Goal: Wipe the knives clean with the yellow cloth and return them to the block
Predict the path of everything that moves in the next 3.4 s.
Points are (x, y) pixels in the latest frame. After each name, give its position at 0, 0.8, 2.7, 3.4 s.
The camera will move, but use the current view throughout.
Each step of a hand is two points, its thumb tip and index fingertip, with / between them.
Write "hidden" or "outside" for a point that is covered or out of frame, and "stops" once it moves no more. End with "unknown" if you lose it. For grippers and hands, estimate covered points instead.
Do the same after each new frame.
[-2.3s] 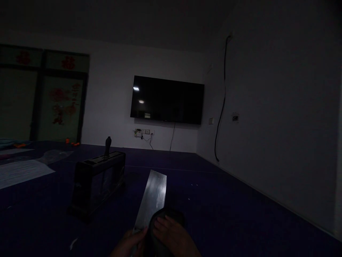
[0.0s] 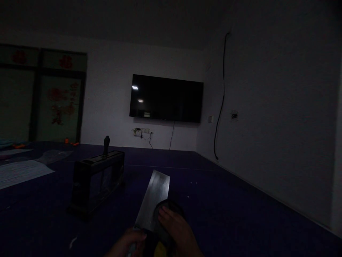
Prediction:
steel cleaver: (153, 205) (155, 207) (159, 213) (158, 214)
yellow and gray cloth: (167, 223) (168, 220) (173, 214) (173, 214)
left hand: (148, 232)/(137, 252) (148, 234)/(136, 256) (149, 246)/(141, 256) (146, 249)/(141, 253)
right hand: (168, 229)/(156, 219) (175, 230)/(163, 212) (181, 225)/(175, 198) (182, 221)/(175, 196)

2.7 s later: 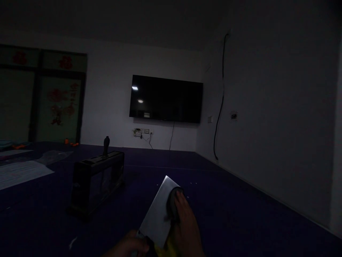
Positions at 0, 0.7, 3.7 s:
steel cleaver: (159, 213) (158, 214) (154, 207)
yellow and gray cloth: (173, 214) (173, 213) (165, 223)
left hand: (149, 246)/(142, 256) (146, 249)/(141, 252) (150, 238)/(140, 252)
right hand: (181, 225)/(174, 198) (182, 221)/(175, 196) (159, 244)/(150, 239)

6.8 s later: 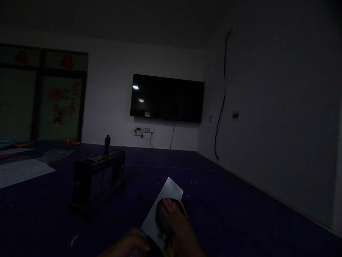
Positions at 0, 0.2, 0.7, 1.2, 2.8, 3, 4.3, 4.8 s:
yellow and gray cloth: (170, 220) (174, 216) (173, 219) (176, 216) (168, 226) (169, 224) (173, 217) (170, 220)
left hand: (151, 246)/(142, 254) (149, 248)/(142, 254) (152, 242)/(143, 250) (148, 254)/(143, 252) unknown
right hand: (170, 223)/(159, 209) (181, 220)/(171, 199) (175, 220)/(161, 207) (184, 223)/(174, 197) (155, 239)/(145, 231) (159, 235)/(148, 225) (172, 223)/(159, 205) (167, 233)/(153, 212)

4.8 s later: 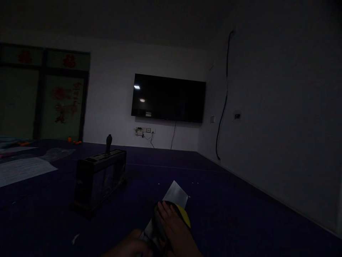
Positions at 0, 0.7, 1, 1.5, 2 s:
yellow and gray cloth: (172, 220) (178, 217) (178, 216) (178, 217) (185, 213)
left hand: (155, 251)/(151, 250) outside/(146, 251) outside/(147, 251) outside/(150, 252) unknown
right hand: (169, 233)/(154, 212) (174, 227)/(168, 200) (173, 224)/(169, 199) (174, 227)/(169, 201) (178, 213)/(181, 193)

